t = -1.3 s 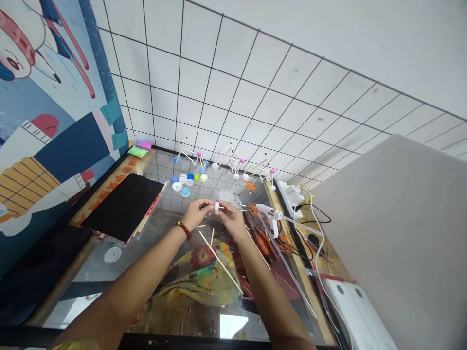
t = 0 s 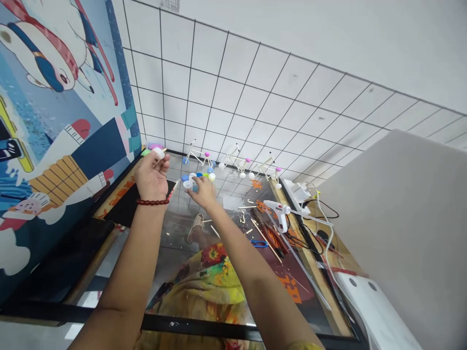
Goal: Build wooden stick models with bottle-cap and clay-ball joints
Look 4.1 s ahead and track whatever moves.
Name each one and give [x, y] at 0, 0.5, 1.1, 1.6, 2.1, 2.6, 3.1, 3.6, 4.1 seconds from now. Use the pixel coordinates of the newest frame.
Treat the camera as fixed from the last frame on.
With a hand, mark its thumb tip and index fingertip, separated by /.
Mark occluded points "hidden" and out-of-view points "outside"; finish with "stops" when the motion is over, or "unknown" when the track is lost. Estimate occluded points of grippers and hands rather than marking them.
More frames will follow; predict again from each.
white bottle cap with short stick: [158, 153] [70, 146] [108, 149] [215, 206] [218, 209] [220, 213] [223, 217] [225, 219] hidden
white bottle cap: hidden hidden [193, 215] [244, 220] [204, 197] stops
left hand: [155, 151]/[155, 155] [57, 154]/[58, 142] [80, 146]/[88, 144] [223, 198]/[219, 199] unknown
right hand: [187, 190]/[192, 178] [153, 225]/[147, 225] [190, 225]/[185, 215] [244, 221]/[239, 215] [209, 189]/[207, 185] [211, 182]/[208, 186] [228, 219]/[227, 221] [229, 227]/[226, 217] [216, 197]/[215, 196]

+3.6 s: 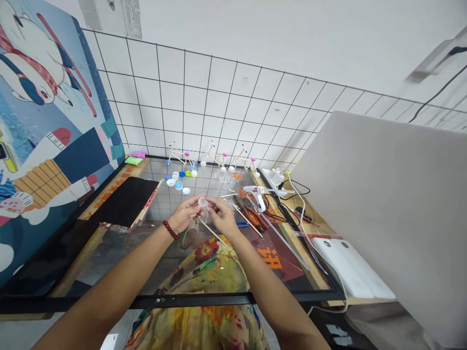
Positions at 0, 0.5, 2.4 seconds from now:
white bottle cap with short stick: [203, 202] hidden [185, 204]
left hand: [202, 207]/[206, 196] [200, 198]/[201, 202] [191, 193]/[192, 190]
right hand: [207, 209]/[203, 201] [197, 189]/[197, 188] unknown

